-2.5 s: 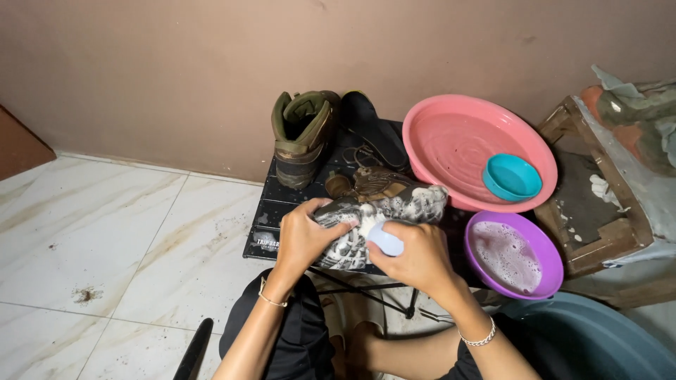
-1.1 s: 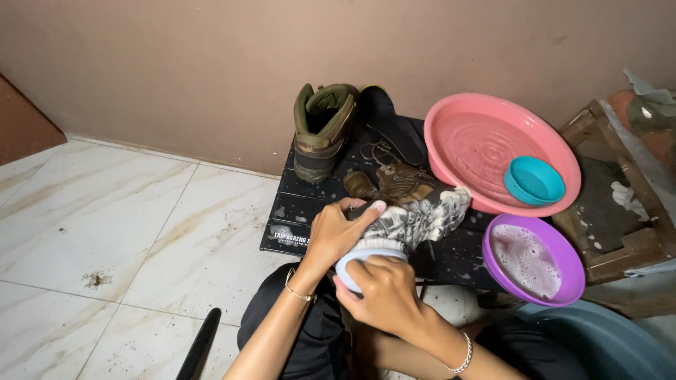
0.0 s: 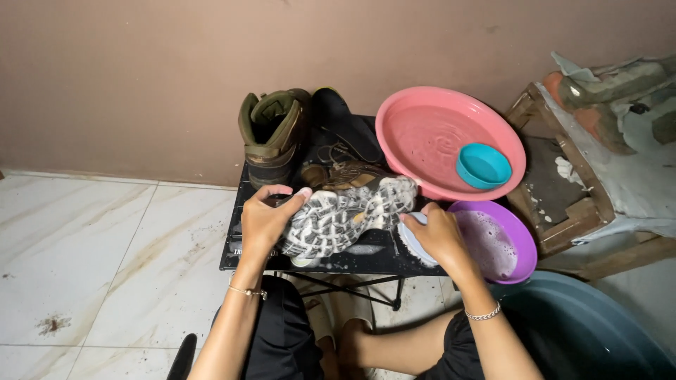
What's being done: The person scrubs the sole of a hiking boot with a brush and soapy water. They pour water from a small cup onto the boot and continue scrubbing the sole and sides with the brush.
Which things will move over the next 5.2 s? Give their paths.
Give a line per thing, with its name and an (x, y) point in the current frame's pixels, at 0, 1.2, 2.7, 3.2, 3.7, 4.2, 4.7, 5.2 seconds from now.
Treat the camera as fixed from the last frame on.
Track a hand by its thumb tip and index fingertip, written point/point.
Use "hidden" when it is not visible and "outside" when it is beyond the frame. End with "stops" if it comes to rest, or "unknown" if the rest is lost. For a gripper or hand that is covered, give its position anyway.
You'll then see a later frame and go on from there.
brown hiking boot with dark treaded sole: (343, 209) (350, 210) (329, 214) (340, 219) (342, 211) (341, 208) stops
small turquoise cup: (484, 166) (472, 155) (328, 224) (410, 207) (465, 186) (486, 180) (492, 160) (438, 172)
left hand: (306, 200)/(291, 195) (306, 204)/(288, 202) (304, 200)/(297, 211) (327, 233)/(301, 212) (323, 216)/(301, 197) (314, 215)/(295, 198) (310, 208)/(294, 197) (312, 195)/(294, 190)
right hand: (404, 216)/(421, 219) (468, 171)/(465, 167) (376, 231)/(379, 218) (428, 217)/(433, 206) (444, 212)/(448, 201) (445, 207)/(447, 197) (457, 181)/(471, 173) (410, 235)/(425, 228)

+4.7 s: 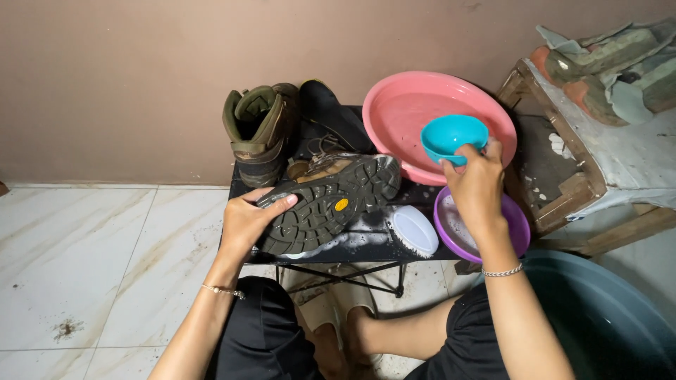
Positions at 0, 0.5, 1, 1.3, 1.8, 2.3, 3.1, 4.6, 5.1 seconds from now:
pale blue scrub brush: (414, 230) (405, 227) (403, 202) (356, 221) (348, 232) (365, 199) (359, 217) (399, 224) (401, 223)
small turquoise cup: (454, 139) (421, 112) stops
left hand: (298, 201)/(283, 191) (298, 187)/(281, 184) (295, 184)/(273, 162) (329, 183)/(304, 165) (324, 173)/(307, 161) (333, 174)/(311, 162) (304, 187)/(283, 170) unknown
right hand: (446, 165)/(460, 155) (403, 221)/(418, 214) (399, 218)/(403, 198) (345, 222)/(353, 208) (338, 239)/(343, 225) (350, 201)/(365, 186) (347, 217)/(362, 207) (401, 222)/(404, 204) (407, 220)/(416, 206)

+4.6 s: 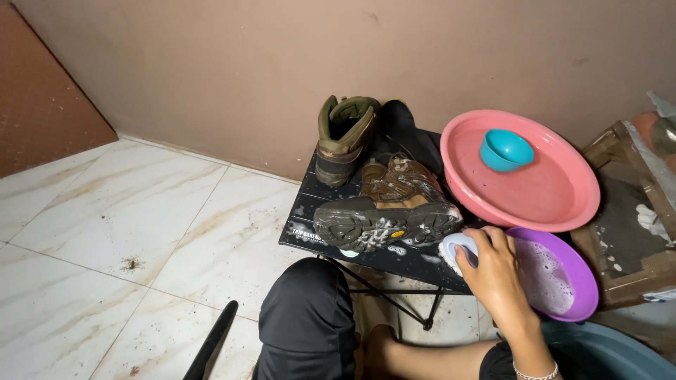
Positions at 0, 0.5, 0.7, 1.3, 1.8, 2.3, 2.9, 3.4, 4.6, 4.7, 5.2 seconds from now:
brown hiking boot with dark treaded sole: (391, 209) (391, 209) (391, 209) (391, 209) (386, 216) (395, 211) (404, 205) (408, 205) (411, 206) stops
pale blue scrub brush: (459, 252) (461, 252) (456, 254) (482, 222) (412, 212) (439, 197) (479, 224) (461, 217) (434, 237) (425, 251) (430, 237)
right hand: (460, 251)/(467, 234) (466, 251)/(477, 240) (461, 254)/(473, 242) (475, 219)/(490, 212) (399, 209)/(413, 199) (423, 198)/(431, 192) (461, 224)/(473, 213) (435, 227)/(446, 214) (423, 236)/(433, 228) (411, 251)/(419, 244) (411, 243)/(417, 230)

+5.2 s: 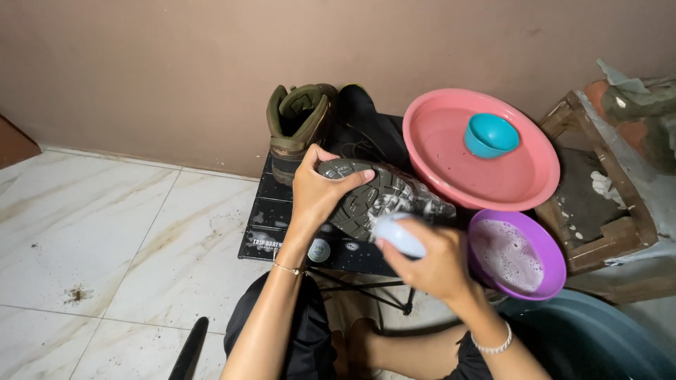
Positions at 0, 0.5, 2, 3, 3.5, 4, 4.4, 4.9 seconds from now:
pale blue scrub brush: (399, 234) (394, 236) (410, 231) (417, 229) (431, 188) (419, 210) (399, 231) (404, 221)
left hand: (370, 173)/(337, 167) (371, 171)/(338, 162) (377, 175)/(346, 173) (378, 173)/(346, 177) (380, 178)/(347, 177) (380, 179)/(346, 179) (384, 182)/(349, 181) (344, 165)/(340, 178)
right hand: (379, 244)/(384, 228) (382, 240)/(387, 232) (393, 238)/(406, 235) (396, 229)/(412, 229) (389, 217)/(430, 198) (402, 221)/(414, 210) (378, 239)/(392, 235) (379, 219)/(392, 219)

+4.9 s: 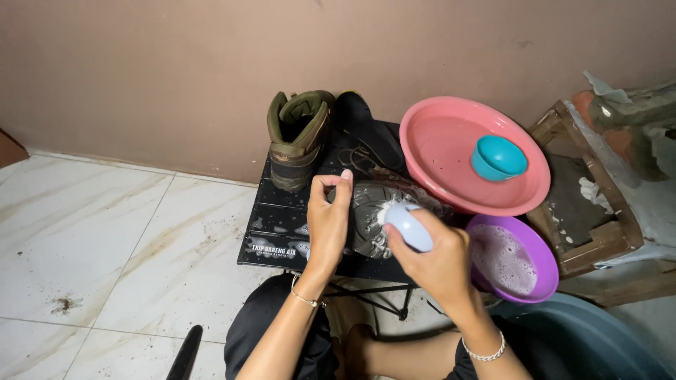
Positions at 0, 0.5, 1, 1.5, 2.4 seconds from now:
brown hiking boot with dark treaded sole: (380, 209) (376, 208) (370, 206) (369, 205) (373, 160)
pale blue scrub brush: (408, 226) (396, 238) (421, 227) (455, 193) (453, 191)
left hand: (347, 171)/(343, 184) (328, 170)/(327, 182) (301, 164)/(309, 176) (313, 152)/(315, 166) (380, 186)/(353, 153)
right hand: (383, 224)/(396, 225) (382, 241)/(393, 243) (410, 226)/(417, 224) (412, 252)/(437, 190) (386, 228)/(446, 191)

